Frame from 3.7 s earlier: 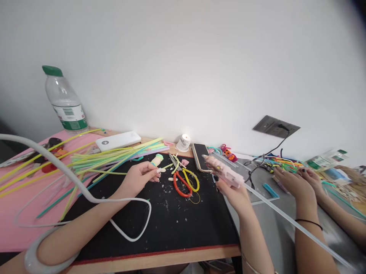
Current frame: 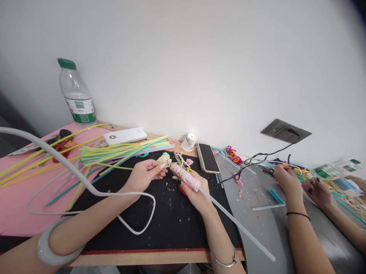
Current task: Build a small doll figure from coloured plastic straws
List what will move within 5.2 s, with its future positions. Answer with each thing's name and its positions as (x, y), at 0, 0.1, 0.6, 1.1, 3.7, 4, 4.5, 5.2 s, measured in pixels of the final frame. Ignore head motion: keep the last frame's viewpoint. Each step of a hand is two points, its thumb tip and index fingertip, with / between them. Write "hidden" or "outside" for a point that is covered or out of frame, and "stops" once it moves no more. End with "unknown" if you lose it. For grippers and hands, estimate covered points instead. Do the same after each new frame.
pink hot glue gun: (185, 176) (186, 176) (188, 176) (195, 174) stops
left hand: (169, 165)/(165, 168) (169, 165)/(164, 168) (168, 166)/(164, 168) (165, 165)/(163, 168) (160, 174)/(167, 173) (161, 174)/(168, 174) (161, 172)/(166, 171) (161, 168)/(166, 170)
right hand: (182, 182)/(183, 184) (183, 182)/(183, 182) (184, 182)/(184, 182) (188, 180)/(184, 168) stops

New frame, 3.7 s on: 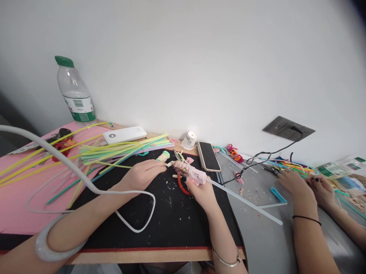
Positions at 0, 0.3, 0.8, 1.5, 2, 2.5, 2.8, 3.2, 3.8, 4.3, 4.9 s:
pink hot glue gun: (190, 172) (190, 172) (190, 173) (193, 173) (214, 177) (232, 182) (232, 182) (235, 187) stops
short cream straw piece: (168, 165) (169, 165) (168, 164) (168, 163) (166, 163) (166, 164) (165, 164) (163, 161) (163, 159) (163, 158) (168, 163)
left hand: (159, 172)/(166, 172) (160, 173)/(168, 173) (160, 171)/(165, 170) (160, 167)/(165, 168) (161, 163)/(161, 165) (164, 161)/(160, 165) (163, 161)/(159, 165) (162, 159)/(158, 164) (162, 158)/(158, 163) (163, 159)/(159, 162) (166, 163)/(162, 163)
right hand: (186, 180)/(181, 169) (186, 180)/(181, 168) (186, 181)/(181, 169) (188, 179)/(183, 169) (214, 186)/(215, 179) (236, 192)/(236, 183) (229, 182)/(227, 176) (185, 160)/(185, 162) (192, 158)/(191, 161) (184, 163)/(184, 163) (186, 162)/(182, 162)

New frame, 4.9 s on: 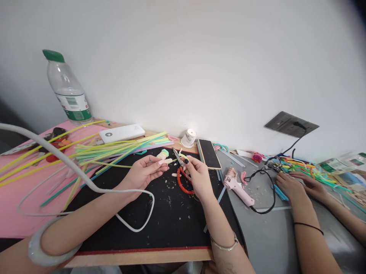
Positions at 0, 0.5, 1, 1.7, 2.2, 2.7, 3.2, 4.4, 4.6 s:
bent yellow-green straw piece: (184, 159) (180, 161) (175, 163) (172, 166) stops
left hand: (164, 162)/(160, 162) (164, 163)/(162, 157) (163, 164)/(163, 158) (164, 164)/(165, 159) (164, 165)/(165, 159) (164, 166)/(168, 161) stops
right hand: (185, 161)/(181, 160) (184, 163)/(180, 169) (180, 168)/(173, 168) (174, 170)/(170, 175) (174, 171)/(169, 179) (173, 171)/(169, 177) (172, 172)/(170, 179) (174, 173)/(173, 183) (174, 174)/(173, 184)

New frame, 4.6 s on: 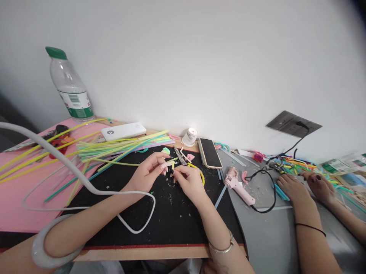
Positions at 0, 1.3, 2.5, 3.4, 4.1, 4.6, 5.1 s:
right hand: (175, 172)/(175, 182) (180, 168)/(178, 165) (181, 170)/(179, 170) (178, 171)/(175, 168) (178, 172)/(175, 168) (178, 172)/(173, 167) (177, 174)/(176, 167)

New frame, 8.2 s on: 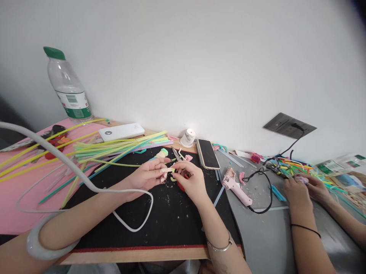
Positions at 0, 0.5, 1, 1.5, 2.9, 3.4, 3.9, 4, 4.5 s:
bent yellow-green straw piece: (173, 173) (174, 173) (175, 175) (175, 176) (175, 165) (177, 160) stops
right hand: (174, 174)/(172, 169) (174, 176)/(173, 169) (174, 175)/(174, 170) (176, 174)/(174, 170) (176, 172)/(173, 172) (178, 171)/(174, 171) (177, 173)/(172, 170) (176, 174)/(171, 169) (190, 163)/(188, 164)

